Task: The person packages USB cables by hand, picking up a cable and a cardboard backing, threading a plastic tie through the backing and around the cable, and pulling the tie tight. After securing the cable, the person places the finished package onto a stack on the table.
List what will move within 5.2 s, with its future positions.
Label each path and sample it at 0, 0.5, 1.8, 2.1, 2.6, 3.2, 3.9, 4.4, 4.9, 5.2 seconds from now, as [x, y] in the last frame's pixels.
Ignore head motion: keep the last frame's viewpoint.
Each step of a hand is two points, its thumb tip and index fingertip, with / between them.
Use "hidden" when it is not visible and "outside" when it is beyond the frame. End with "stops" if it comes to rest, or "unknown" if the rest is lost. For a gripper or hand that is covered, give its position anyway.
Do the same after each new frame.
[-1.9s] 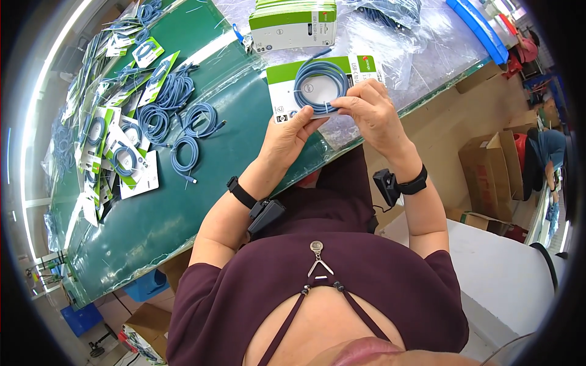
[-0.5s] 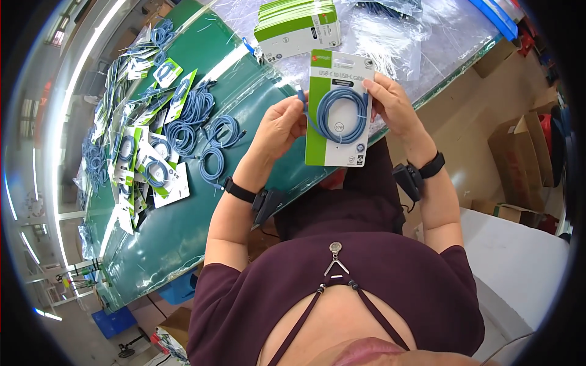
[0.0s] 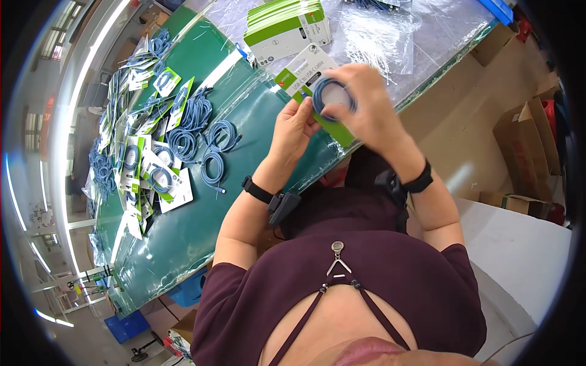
green and white backing card: [320, 93] [327, 100] [319, 98] [312, 92] [311, 96] [309, 94] [313, 91] [314, 91] [313, 91] [325, 96]
coiled blue USB cable: [333, 99] [332, 105] [327, 95] [319, 89] [323, 93] [316, 90] [309, 91] [310, 91] [323, 89] [340, 92]
left hand: [309, 98]/[319, 95] [314, 105]/[320, 100] [311, 108]/[306, 97] [302, 105]/[297, 92] [306, 109]/[300, 96] [286, 100]/[303, 92] [292, 101]/[306, 92] [292, 100]/[306, 91] [305, 104]/[312, 94] [308, 108]/[316, 91]
right hand: [336, 92]/[337, 69] [331, 117]/[315, 95] [343, 104]/[341, 94] [377, 81]/[380, 67] [338, 90]/[338, 71] [324, 115]/[314, 109] [326, 128]/[325, 124] [330, 139]/[327, 136] [320, 92]/[320, 85] [334, 95]/[336, 88]

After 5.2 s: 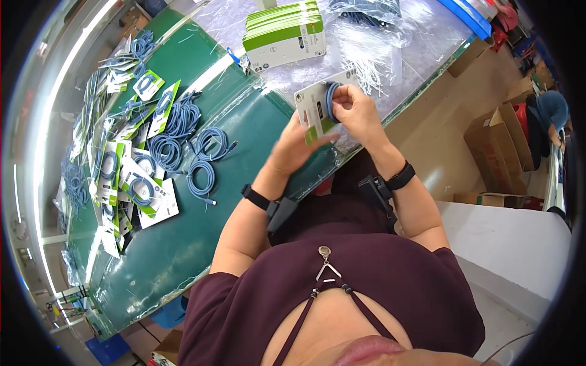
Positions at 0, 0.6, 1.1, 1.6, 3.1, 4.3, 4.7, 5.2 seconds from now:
green and white backing card: [325, 105] [330, 113] [328, 112] [324, 118] [325, 98] [337, 111] [337, 113] [341, 111]
coiled blue USB cable: [338, 102] [336, 114] [337, 111] [329, 116] [335, 103] [337, 114] [337, 114] [343, 103]
left hand: [311, 116]/[317, 100] [307, 113]/[318, 109] [302, 108]/[318, 103] [309, 113]/[301, 94] [307, 113]/[322, 98] [331, 102]/[328, 93] [333, 102]/[328, 93] [329, 93]/[323, 88]
right hand: [332, 104]/[333, 98] [335, 123]/[333, 122] [355, 98]/[354, 88] [340, 105]/[344, 95] [348, 90]/[358, 88] [347, 100]/[348, 93] [346, 102]/[346, 96] [351, 86]/[351, 84]

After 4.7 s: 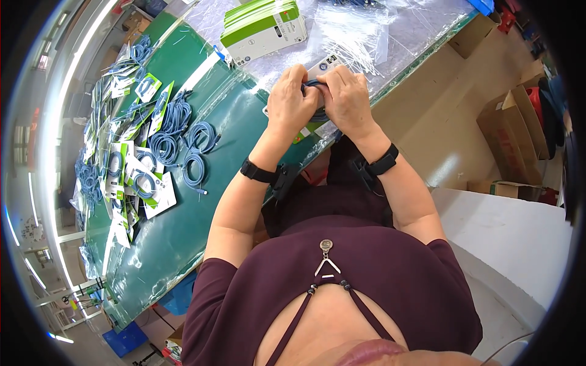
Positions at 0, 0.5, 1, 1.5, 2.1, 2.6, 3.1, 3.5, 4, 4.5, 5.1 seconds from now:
green and white backing card: [313, 98] [320, 96] [317, 92] [322, 81] [315, 69] [326, 77] [317, 81] [304, 79] [300, 85] [270, 75] [266, 74]
coiled blue USB cable: [314, 100] [321, 88] [324, 91] [340, 76] [323, 67] [335, 75] [329, 80] [318, 76] [313, 82] [278, 70] [268, 71]
left hand: [309, 87]/[303, 79] [307, 79]/[302, 75] [311, 86]/[300, 78] [279, 81]/[255, 55] [300, 81]/[309, 71] [306, 93]/[320, 83] [309, 97]/[314, 87] [301, 94]/[305, 86] [296, 96]/[299, 89] [261, 88]/[260, 83] [254, 89]/[255, 83]
right hand: [322, 86]/[320, 80] [324, 69]/[323, 67] [332, 75]/[331, 70] [348, 62]/[357, 55] [347, 94]/[337, 75] [336, 96]/[328, 85] [330, 98]/[325, 88] [322, 92]/[315, 85] [318, 101]/[307, 94] [350, 69]/[347, 66] [338, 64]/[336, 63]

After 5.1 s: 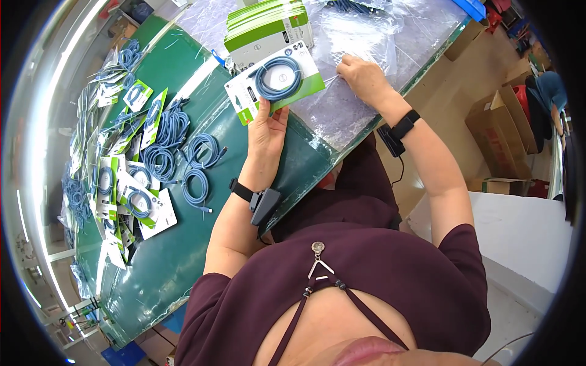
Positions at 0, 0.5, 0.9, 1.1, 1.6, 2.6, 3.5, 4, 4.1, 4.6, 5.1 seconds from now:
green and white backing card: [275, 81] [273, 77] [286, 59] [293, 59] [257, 65] [321, 66] [311, 71] [348, 121] [357, 130] [355, 129] [365, 145]
coiled blue USB cable: [277, 78] [286, 74] [283, 61] [286, 62] [295, 63] [315, 65] [333, 69] hidden hidden hidden hidden
white plastic zip tie: [333, 79] [331, 68] [347, 97] [342, 100] [305, 99] [305, 102] [327, 96] hidden hidden hidden hidden
left hand: [263, 97]/[262, 90] [267, 92]/[261, 81] [265, 83]/[275, 80] [272, 85]/[285, 83] [269, 91]/[273, 86] [296, 88]/[312, 81] [309, 92]/[301, 80] [323, 109]/[321, 91] [335, 127]/[338, 107] [337, 131]/[337, 103] [344, 146]/[347, 116]
right hand: [347, 73]/[345, 72] [341, 67]/[341, 64] [344, 85]/[341, 83] [340, 99]/[338, 96] [337, 100]/[335, 94] [336, 97]/[334, 83] [340, 95]/[340, 94] [341, 103]/[341, 93] [340, 111]/[341, 98] [335, 125]/[335, 114] [326, 115]/[311, 116]

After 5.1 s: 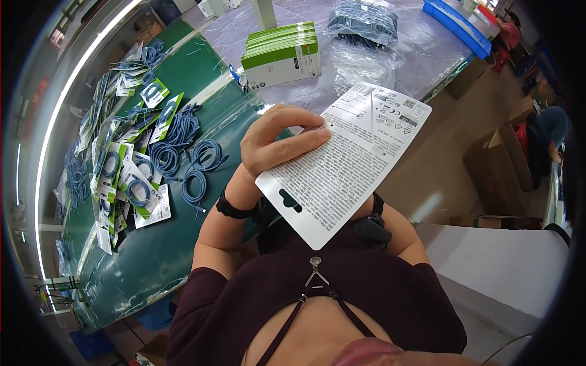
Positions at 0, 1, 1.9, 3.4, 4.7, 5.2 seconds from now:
green and white backing card: [343, 160] [325, 130] [308, 92] [345, 162] [342, 168] [306, 103]
coiled blue USB cable: hidden [348, 129] [325, 98] hidden hidden [327, 106]
white plastic zip tie: hidden hidden [324, 112] hidden hidden [336, 125]
left hand: [326, 160]/[329, 133] [316, 140]/[313, 124] [301, 114]/[309, 108] [323, 156]/[327, 139] [317, 161]/[325, 146] [300, 128]/[296, 115]
right hand: [319, 138]/[307, 138] [349, 151]/[350, 140] [337, 118]/[335, 110] [339, 133]/[346, 118] [329, 179]/[332, 143] [341, 140]/[344, 131]

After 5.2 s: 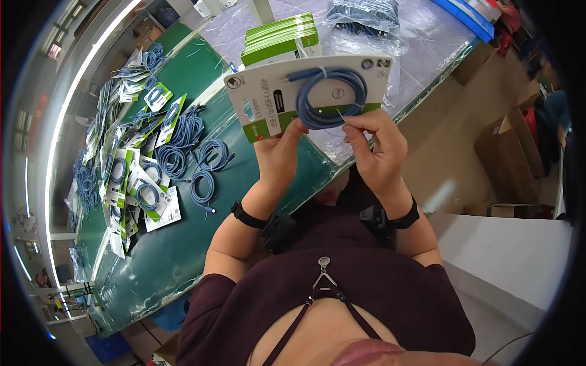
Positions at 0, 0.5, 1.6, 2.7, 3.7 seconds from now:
green and white backing card: [309, 96] [302, 92] [309, 103] [324, 99] [316, 101]
coiled blue USB cable: [331, 97] [318, 94] [327, 101] [335, 100] [329, 102]
white plastic zip tie: [342, 117] [323, 104] [306, 67] [328, 120] hidden
left hand: [304, 122]/[299, 109] [295, 113]/[292, 102] [299, 120]/[295, 109] [307, 115]/[317, 110] [301, 116]/[305, 102]
right hand: [347, 132]/[349, 122] [331, 114]/[332, 105] [333, 115]/[332, 110] [330, 128]/[331, 108] [318, 111]/[327, 95]

